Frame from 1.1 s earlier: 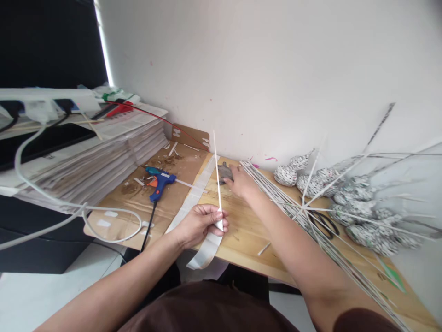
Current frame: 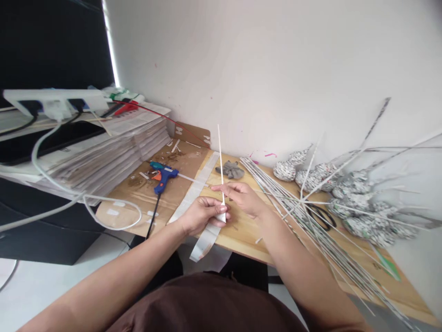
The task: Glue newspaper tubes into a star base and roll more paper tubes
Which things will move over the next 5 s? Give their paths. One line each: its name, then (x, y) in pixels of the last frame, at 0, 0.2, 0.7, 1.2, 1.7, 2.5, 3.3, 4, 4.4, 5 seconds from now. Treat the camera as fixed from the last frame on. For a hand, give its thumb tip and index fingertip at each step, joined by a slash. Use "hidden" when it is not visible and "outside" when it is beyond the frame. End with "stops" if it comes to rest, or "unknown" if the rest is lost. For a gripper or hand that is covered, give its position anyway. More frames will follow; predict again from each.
white rolled paper tube: (222, 175) (232, 177) (235, 176) (235, 173) (238, 176) (237, 175) (190, 137) (177, 145) (180, 143) (184, 144)
left hand: (228, 208)/(228, 210) (233, 212)/(231, 214) (235, 213)/(233, 215) (234, 213)/(232, 217) (236, 217)/(234, 221) (236, 219)/(232, 224) (220, 189)/(217, 191) (215, 182)/(212, 186) (215, 182)/(211, 185) (216, 186)/(213, 190)
right hand: (222, 187)/(214, 191) (226, 189)/(221, 193) (228, 188)/(230, 195) (229, 190)/(230, 195) (234, 185)/(233, 190) (233, 190)/(229, 192) (219, 200)/(223, 204) (222, 196)/(223, 203) (221, 198)/(221, 203) (220, 202)/(217, 203)

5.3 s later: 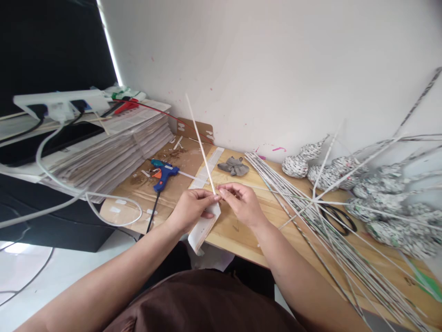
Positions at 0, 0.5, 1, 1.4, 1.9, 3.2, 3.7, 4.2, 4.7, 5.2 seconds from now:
white rolled paper tube: (202, 150) (224, 160) (229, 164) (232, 163) (231, 167) (227, 175) (230, 176) (227, 179) (207, 159) (229, 163)
left hand: (223, 197)/(220, 200) (230, 212)/(228, 214) (231, 217)/(229, 222) (231, 218)/(227, 223) (234, 222)/(230, 227) (232, 224)/(230, 235) (233, 228)/(232, 239) (233, 228)/(233, 237) (225, 205)/(228, 208) (230, 220)/(229, 228)
right hand: (221, 190)/(218, 190) (218, 193)/(222, 198) (224, 187)/(225, 193) (223, 188)/(226, 194) (224, 188)/(225, 195) (222, 191)/(220, 195) (225, 191)/(220, 196) (221, 193)/(223, 202) (227, 184)/(222, 195) (219, 194)/(222, 200)

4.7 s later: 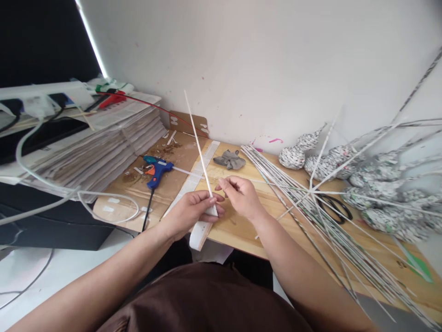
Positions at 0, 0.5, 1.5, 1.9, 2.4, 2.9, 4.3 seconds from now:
white rolled paper tube: (200, 153) (224, 155) (222, 157) (222, 164) (220, 165) (171, 139) (220, 153)
left hand: (220, 200)/(224, 202) (227, 214)/(225, 222) (226, 214)/(228, 221) (228, 221)/(230, 227) (227, 217)/(228, 226) (208, 187)/(213, 192) (227, 219)/(228, 225)
right hand: (222, 178)/(217, 189) (213, 188)/(218, 195) (219, 186)/(212, 193) (214, 189)/(221, 196) (217, 189)/(212, 195) (210, 199)/(214, 199) (213, 198)/(215, 201)

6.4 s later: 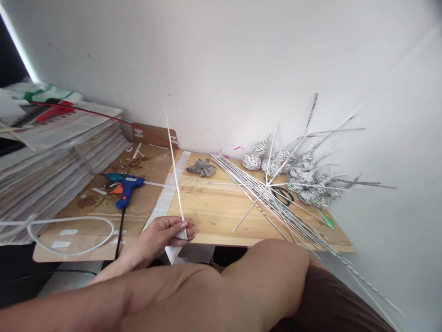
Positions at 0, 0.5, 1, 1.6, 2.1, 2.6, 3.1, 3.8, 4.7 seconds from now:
white rolled paper tube: (175, 175) (174, 172) (172, 170) (176, 176) (177, 178) (188, 169) (194, 161) (202, 162) (212, 154)

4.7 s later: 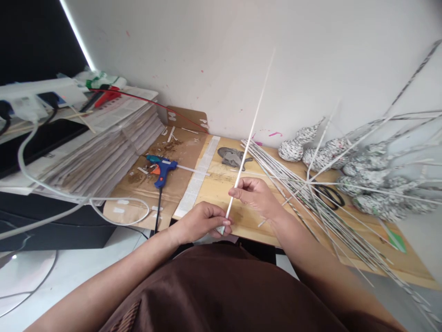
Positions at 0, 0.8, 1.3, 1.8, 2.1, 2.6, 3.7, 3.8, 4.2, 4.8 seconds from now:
white rolled paper tube: (249, 142) (253, 132) (251, 129) (249, 127) (254, 130) (257, 129) (258, 129) (261, 128) (263, 127) (265, 124)
left hand: (232, 222)/(231, 231) (233, 223)/(232, 231) (232, 223)/(233, 226) (233, 224)/(232, 230) (232, 225)/(232, 230) (232, 226)/(233, 229) (235, 235)/(235, 234) (236, 236)/(235, 235) (234, 235)/(234, 235) (232, 231)/(232, 231)
right hand: (229, 192)/(235, 196) (228, 201)/(228, 204) (228, 196)/(229, 198) (229, 197)/(233, 200) (230, 196)/(233, 198) (230, 200)/(228, 199) (235, 191)/(241, 196) (234, 194)/(236, 197) (233, 201)/(230, 201) (236, 199)/(236, 198)

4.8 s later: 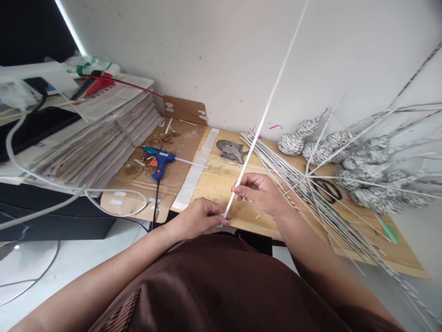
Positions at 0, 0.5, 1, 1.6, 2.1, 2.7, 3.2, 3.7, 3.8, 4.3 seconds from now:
white rolled paper tube: (265, 113) (273, 112) (277, 111) (299, 175) (284, 190) (267, 204) (245, 212) (242, 227) (242, 230) (245, 219)
left hand: (229, 222)/(230, 223) (229, 222)/(230, 223) (226, 223)/(230, 223) (213, 190)/(209, 190) (204, 173)/(203, 172) (187, 163)/(187, 163) (184, 165)/(186, 165) (185, 167)/(186, 165) (186, 167)/(186, 166) (181, 165)/(184, 166)
right hand: (233, 190)/(234, 190) (233, 188)/(237, 191) (231, 198)/(235, 195) (241, 183)/(244, 187) (234, 179)/(239, 184) (229, 193)/(225, 187) (218, 201)/(220, 206) (218, 199)/(215, 215) (216, 204)/(214, 217) (216, 205)/(221, 210)

